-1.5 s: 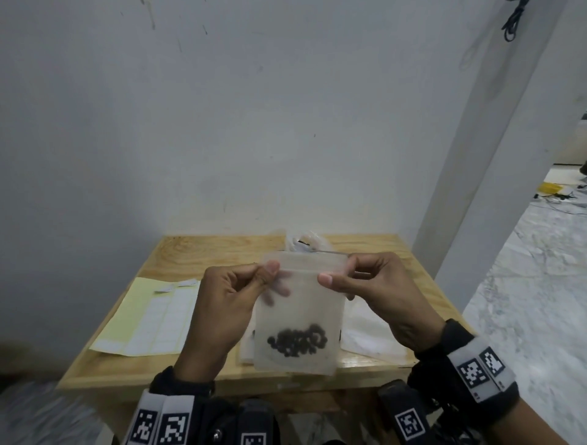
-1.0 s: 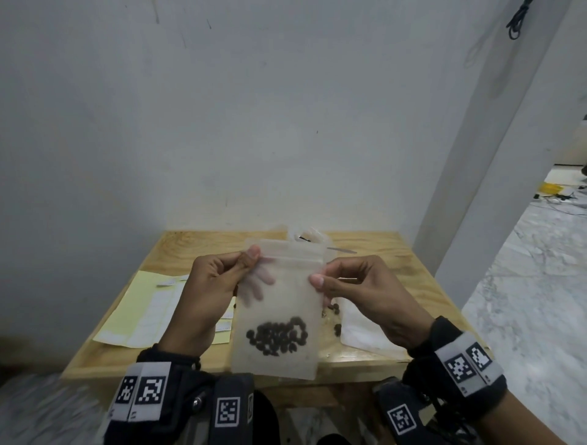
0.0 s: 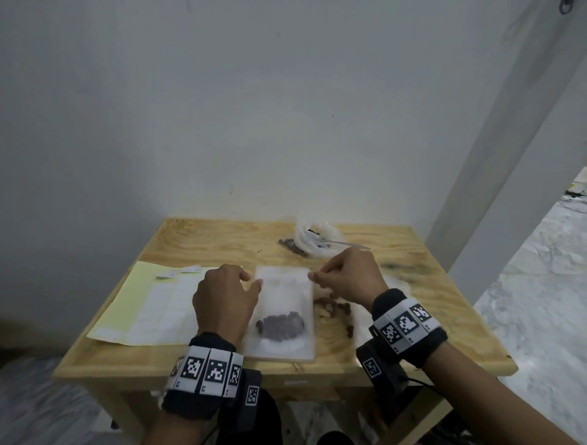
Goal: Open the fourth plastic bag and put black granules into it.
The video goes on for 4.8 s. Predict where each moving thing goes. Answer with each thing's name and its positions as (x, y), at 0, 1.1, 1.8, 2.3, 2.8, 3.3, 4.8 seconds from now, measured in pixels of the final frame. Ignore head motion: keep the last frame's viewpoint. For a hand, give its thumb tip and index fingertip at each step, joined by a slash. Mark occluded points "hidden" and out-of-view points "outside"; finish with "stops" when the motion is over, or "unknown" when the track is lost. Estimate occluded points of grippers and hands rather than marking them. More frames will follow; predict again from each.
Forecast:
translucent zip bag with dark beans: (282, 312) (297, 326) stops
translucent zip bag: (363, 321) (402, 294) (335, 340) (308, 296) (319, 300) (334, 309) (318, 283)
left hand: (261, 276)/(248, 276) (371, 269)/(366, 272) (325, 291)/(322, 301) (312, 267)/(301, 297) (307, 279)/(313, 295) (323, 305)/(307, 317) (340, 313)/(305, 247)
right hand: (311, 272)/(321, 279) (416, 283)/(422, 291) (365, 291)/(360, 302) (324, 298)/(323, 300) (324, 303)/(347, 323) (345, 286)/(349, 290) (356, 235)/(357, 240)

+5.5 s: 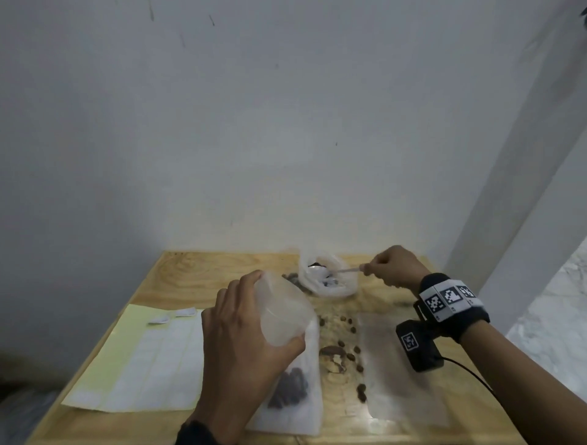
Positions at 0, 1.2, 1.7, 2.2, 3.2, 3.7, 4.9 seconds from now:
translucent zip bag: (283, 312) (285, 312) (277, 314) (273, 317) (270, 317) (262, 315) (254, 317)
metal spoon: (343, 271) (340, 254) (338, 251) (318, 268) (338, 271) (336, 268) (328, 282)
crumpled open plastic bag of beans: (327, 276) (327, 276) (327, 276) (312, 273) (322, 275) (319, 280) (314, 288)
left hand: (305, 338)/(270, 276) (311, 339)/(275, 274) (304, 343)/(268, 276) (301, 346)/(263, 279) (297, 346)/(260, 278) (290, 345)/(252, 277) (285, 345)/(243, 275)
right hand: (361, 265)/(367, 277) (362, 241)/(359, 257) (360, 230)/(359, 250) (322, 263)/(333, 277) (350, 259)/(352, 275) (360, 255)/(357, 270) (334, 269)/(339, 284)

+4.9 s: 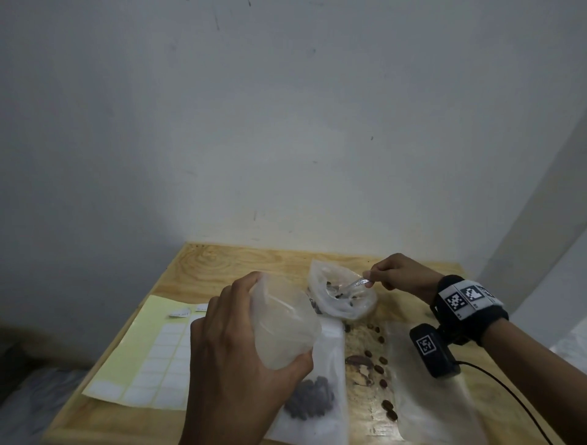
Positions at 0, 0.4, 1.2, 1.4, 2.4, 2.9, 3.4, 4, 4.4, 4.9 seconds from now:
translucent zip bag: (283, 323) (281, 321) (328, 307) (335, 305) (323, 313) (313, 315) (296, 323) (295, 321) (303, 326) (298, 321)
metal spoon: (354, 285) (356, 274) (385, 252) (384, 253) (373, 260) (356, 263) (358, 266) (356, 272) (341, 281) (341, 274)
crumpled open plastic bag of beans: (341, 292) (339, 287) (351, 276) (351, 276) (351, 276) (351, 276) (342, 275) (340, 281) (330, 282) (324, 276)
left hand: (317, 357)/(272, 276) (316, 357)/(268, 275) (361, 328)/(313, 272) (365, 325)/(318, 275) (357, 341)/(308, 282) (346, 342)/(301, 278) (329, 353)/(282, 283) (329, 350)/(282, 279) (339, 355)/(291, 284) (335, 353)/(286, 280)
right hand: (362, 272)/(367, 288) (377, 263)/(375, 280) (428, 239)/(423, 259) (431, 232)/(429, 256) (399, 241)/(397, 260) (375, 252)/(377, 269) (379, 248)/(379, 267) (375, 263)/(378, 274) (353, 271)/(350, 283) (368, 267)/(364, 283)

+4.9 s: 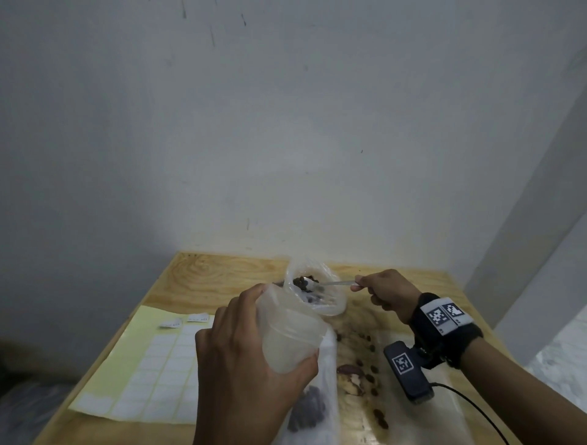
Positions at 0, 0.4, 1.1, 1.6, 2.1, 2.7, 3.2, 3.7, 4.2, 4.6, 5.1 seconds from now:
translucent zip bag: (290, 330) (299, 329) (311, 328) (308, 318) (280, 320) (277, 324) (272, 326) (271, 330) stops
metal spoon: (333, 284) (350, 282) (354, 281) (351, 282) (365, 258) (340, 272) (351, 277) (347, 273) (323, 256) (341, 267) (341, 268)
crumpled open plastic bag of beans: (315, 288) (315, 288) (315, 288) (315, 288) (315, 288) (320, 290) (326, 290) (307, 281) (300, 282) (302, 282) (308, 282)
left hand: (326, 362)/(279, 289) (333, 359)/(288, 292) (340, 350)/(291, 297) (332, 332)/(287, 285) (312, 337)/(265, 287) (310, 344)/(263, 288) (304, 351)/(260, 291) (306, 356)/(260, 290) (303, 359)/(259, 298) (308, 361)/(264, 299) (307, 361)/(262, 297)
right hand: (359, 276)/(355, 292) (386, 274)/(382, 293) (402, 260)/(402, 291) (401, 268)/(393, 285) (405, 230)/(394, 253) (350, 237)/(358, 254) (365, 238)/(370, 254) (381, 253)/(372, 268) (339, 238)/(342, 252) (357, 244)/(365, 262) (353, 237)/(362, 254)

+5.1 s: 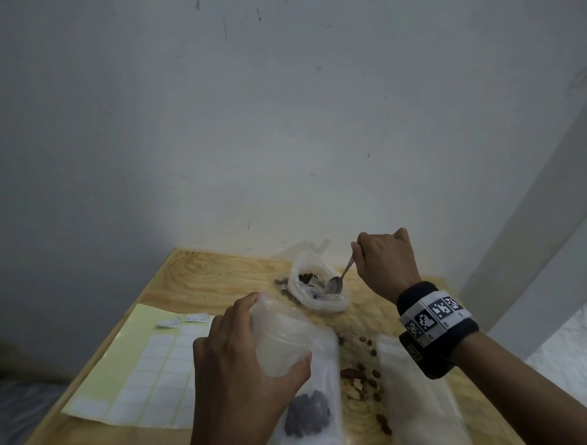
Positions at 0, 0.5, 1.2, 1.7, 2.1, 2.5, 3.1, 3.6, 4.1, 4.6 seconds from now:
metal spoon: (345, 272) (347, 281) (366, 294) (347, 294) (342, 273) (325, 264) (355, 290) (344, 291) (343, 291) (338, 303)
crumpled open plastic bag of beans: (317, 285) (307, 282) (327, 292) (312, 286) (307, 270) (306, 275) (336, 302) (336, 300) (333, 300) (322, 303)
left hand: (318, 366)/(270, 299) (312, 366)/(268, 298) (315, 375)/(268, 304) (323, 375)/(275, 304) (320, 377)/(273, 305) (305, 374)/(260, 305) (320, 375)/(272, 301) (314, 375)/(269, 303) (312, 374)/(266, 302) (308, 375)/(262, 302)
right hand: (359, 241)/(366, 258) (376, 263)/(370, 280) (392, 270)/(399, 290) (378, 280)/(372, 297) (373, 262)/(364, 277) (350, 250)/(345, 266) (379, 269)/(380, 285) (364, 293)/(372, 307) (361, 278)/(362, 294) (351, 294)/(353, 309)

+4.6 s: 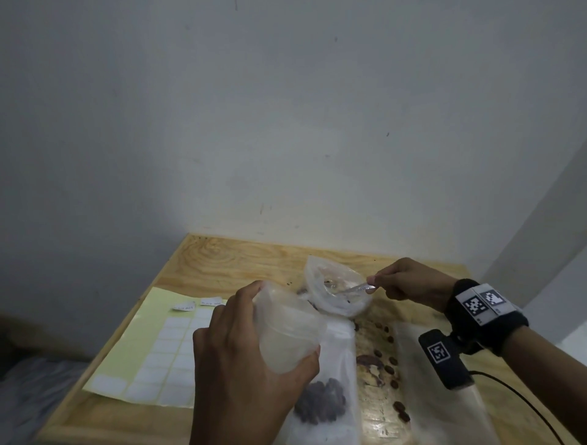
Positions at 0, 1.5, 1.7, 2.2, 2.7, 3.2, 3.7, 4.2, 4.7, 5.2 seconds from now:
translucent zip bag: (288, 330) (345, 328) (343, 330) (329, 343) (315, 346) (312, 348) (301, 348) (300, 340) (282, 336) (296, 331)
metal spoon: (354, 289) (409, 274) (414, 274) (416, 266) (407, 273) (373, 269) (357, 263) (357, 268) (351, 282) (361, 271)
crumpled open plastic bag of beans: (337, 289) (361, 290) (361, 290) (361, 290) (361, 290) (361, 290) (357, 285) (352, 285) (345, 291) (353, 289)
left hand: (325, 361)/(277, 286) (381, 356)/(328, 290) (381, 355)/(324, 288) (380, 363)/(311, 287) (370, 363)/(300, 287) (362, 365)/(294, 291) (347, 368)/(284, 292) (345, 364)/(285, 289) (327, 356)/(268, 285) (342, 351)/(279, 280)
right hand: (368, 280)/(369, 295) (473, 248)/(475, 284) (487, 241)/(479, 284) (489, 238)/(474, 274) (457, 257)/(443, 279) (402, 256)/(395, 274) (375, 246)/(386, 254) (377, 255)/(377, 270) (360, 271)/(361, 285) (392, 262)/(388, 278)

